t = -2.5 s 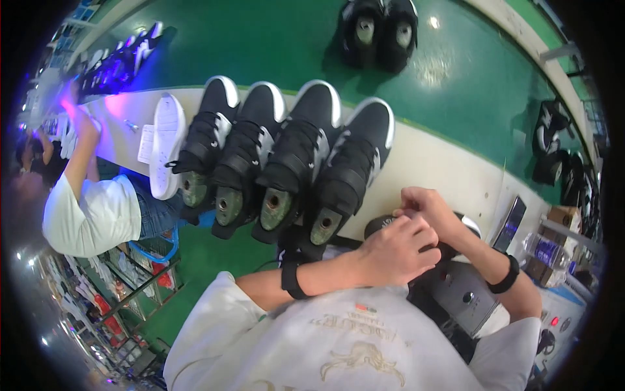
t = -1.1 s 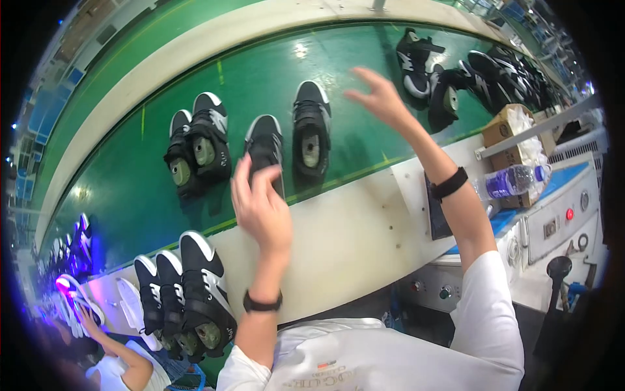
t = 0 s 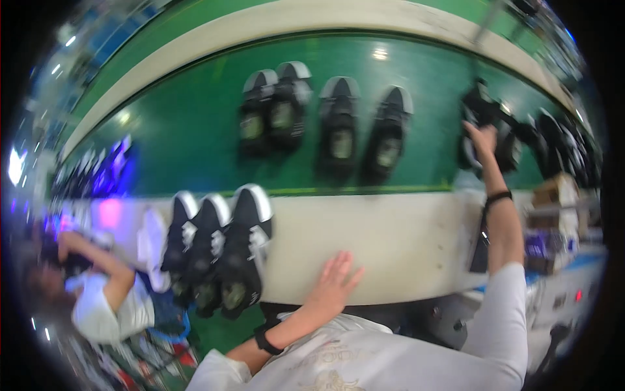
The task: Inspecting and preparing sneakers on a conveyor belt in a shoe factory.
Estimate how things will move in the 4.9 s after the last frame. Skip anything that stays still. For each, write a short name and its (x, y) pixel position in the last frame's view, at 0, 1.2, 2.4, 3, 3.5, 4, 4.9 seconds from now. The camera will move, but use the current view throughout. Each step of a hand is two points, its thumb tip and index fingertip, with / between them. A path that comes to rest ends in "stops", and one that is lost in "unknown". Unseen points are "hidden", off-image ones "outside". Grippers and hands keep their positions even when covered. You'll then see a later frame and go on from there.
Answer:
black and silver sneaker: (245, 249) (245, 249) (245, 249) (245, 249) (245, 249) (235, 239) (326, 244)
black and silver sneaker: (476, 125) (342, 290) (354, 287) (347, 285) (337, 286) (340, 300) (409, 250)
left hand: (343, 286)/(362, 267) (327, 296)/(337, 275) (357, 321)/(359, 298) (341, 305)/(344, 295) (347, 301)/(347, 301) (323, 321)/(335, 306) (320, 302)/(317, 277)
right hand: (464, 123)/(481, 127) (387, 292)/(358, 271) (359, 305)/(351, 283) (390, 321)/(382, 304) (328, 269)/(338, 267) (222, 305)/(206, 270) (470, 251)/(439, 256)

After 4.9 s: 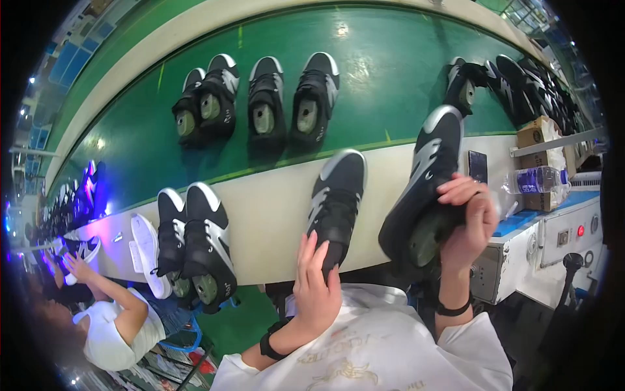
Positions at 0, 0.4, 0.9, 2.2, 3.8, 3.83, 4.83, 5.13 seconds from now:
black and silver sneaker: (335, 207) (375, 113) (321, 93) stops
black and silver sneaker: (426, 191) (408, 134) (359, 93) stops
black and silver sneaker: (462, 86) (462, 86) (451, 83) (362, 233) (353, 222) (352, 221) (364, 212) (360, 201)
left hand: (336, 269)/(330, 242) (384, 144)/(378, 110) (346, 227)/(346, 196) (353, 206)/(349, 207) (322, 282)/(334, 272) (320, 279)/(332, 271) (337, 233)/(330, 208) (326, 212)/(318, 191)
right hand: (482, 191)/(452, 200) (422, 109)/(411, 120) (448, 90)/(462, 96) (372, 243)/(377, 211) (357, 253)/(331, 218) (359, 254)/(331, 218) (355, 185)/(369, 148) (341, 194)/(338, 186)

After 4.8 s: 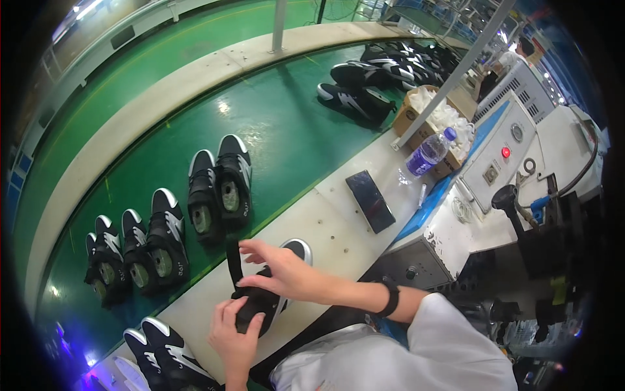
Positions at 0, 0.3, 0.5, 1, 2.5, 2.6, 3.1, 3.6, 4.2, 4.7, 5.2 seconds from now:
black and silver sneaker: (270, 291) (266, 282) (283, 280) (283, 285) (198, 348) (197, 350) (200, 347) (193, 346) (198, 352) stops
black and silver sneaker: (355, 104) (355, 104) (355, 104) (355, 104) (355, 104) (355, 104) (344, 111) (309, 143) (274, 312) (272, 311) (279, 314)
left hand: (261, 317)/(243, 302) (245, 305)/(229, 292) (254, 292)/(250, 284) (248, 282)/(246, 279) (216, 373)/(196, 362) (217, 375)/(199, 365) (221, 371)/(205, 361) (223, 376)/(218, 367) (273, 327)/(259, 311) (284, 337)/(264, 315) (288, 332)/(272, 301)
right hand: (244, 280)/(240, 245) (240, 291)/(235, 285) (254, 292)/(255, 283) (269, 316)/(256, 304) (259, 130)/(271, 120) (301, 107)/(310, 101) (354, 116)/(365, 102) (310, 137)/(315, 138) (314, 328)/(307, 303) (284, 330)/(263, 317) (300, 323)/(287, 318)

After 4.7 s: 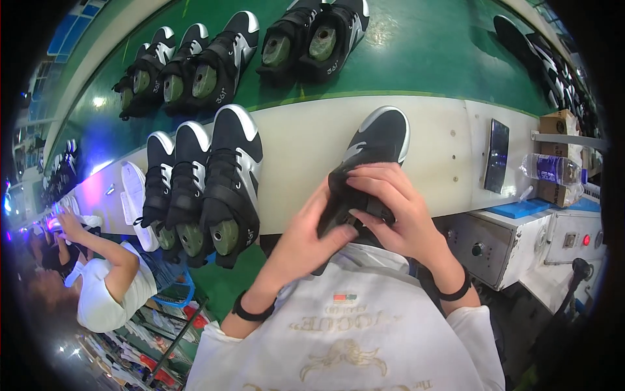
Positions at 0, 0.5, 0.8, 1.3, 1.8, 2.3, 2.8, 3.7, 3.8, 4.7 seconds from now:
black and silver sneaker: (363, 181) (370, 185) (362, 183) (361, 184) (364, 182) (378, 188) (361, 183) (369, 168) (365, 169) (365, 186)
left hand: (349, 220)/(340, 180) (356, 217)/(356, 170) (343, 179)/(342, 172) (359, 247)/(359, 235) (354, 262)/(361, 263) (370, 226)/(358, 199) (337, 217)/(326, 205) (318, 139)/(318, 145) (314, 143)/(315, 146) (314, 215)/(351, 188)
right hand: (358, 212)/(353, 181) (374, 216)/(369, 200) (376, 216)/(367, 196) (382, 231)/(350, 175) (373, 216)/(351, 182) (363, 212)/(356, 193) (398, 211)/(397, 159) (332, 185)/(334, 170) (342, 211)/(337, 189) (367, 258)/(384, 195)

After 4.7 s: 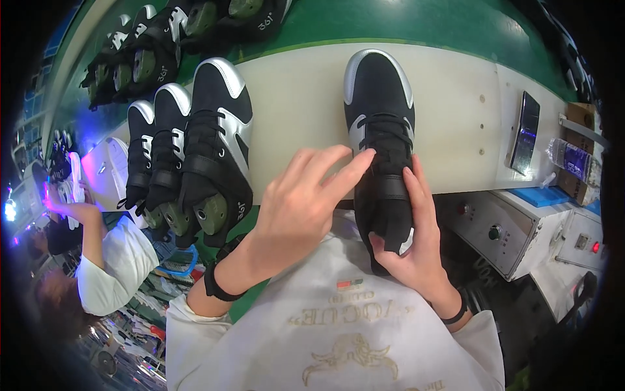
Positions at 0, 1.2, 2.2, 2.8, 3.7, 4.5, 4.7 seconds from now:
black and silver sneaker: (382, 152) (384, 158) (385, 155) (379, 151) (257, 127) (264, 123) (256, 118)
left hand: (321, 186)/(366, 155) (300, 193)/(347, 159) (351, 187)/(371, 176) (250, 217)/(263, 181) (263, 197)/(264, 167) (263, 199)/(276, 181) (253, 187)/(265, 173)
right hand: (380, 237)/(406, 166) (405, 230)/(414, 171) (409, 227)/(414, 170) (395, 223)/(402, 156) outside outside outside

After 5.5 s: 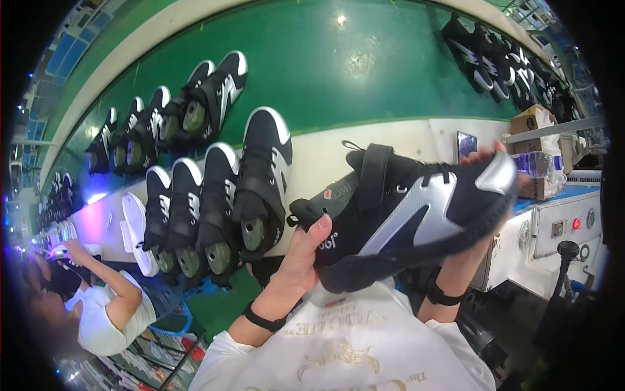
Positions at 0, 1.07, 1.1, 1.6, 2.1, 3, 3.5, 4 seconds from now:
black and silver sneaker: (405, 215) (375, 189) (374, 189) (386, 182) (376, 201) (381, 200) (376, 200) (374, 211)
left hand: (324, 215)/(340, 199) (359, 248)/(341, 181) (359, 246)/(342, 178) (358, 240)/(350, 178) (337, 230)/(350, 202) (359, 217)/(380, 199) (365, 210)/(380, 192) (257, 207)/(264, 185)
right hand: (524, 180)/(492, 141) (411, 235)/(425, 203) (393, 239)/(403, 206) (355, 207)/(350, 212) (382, 244)/(401, 209) (398, 229)/(399, 201) (393, 233)/(397, 199) (396, 229)/(406, 197)

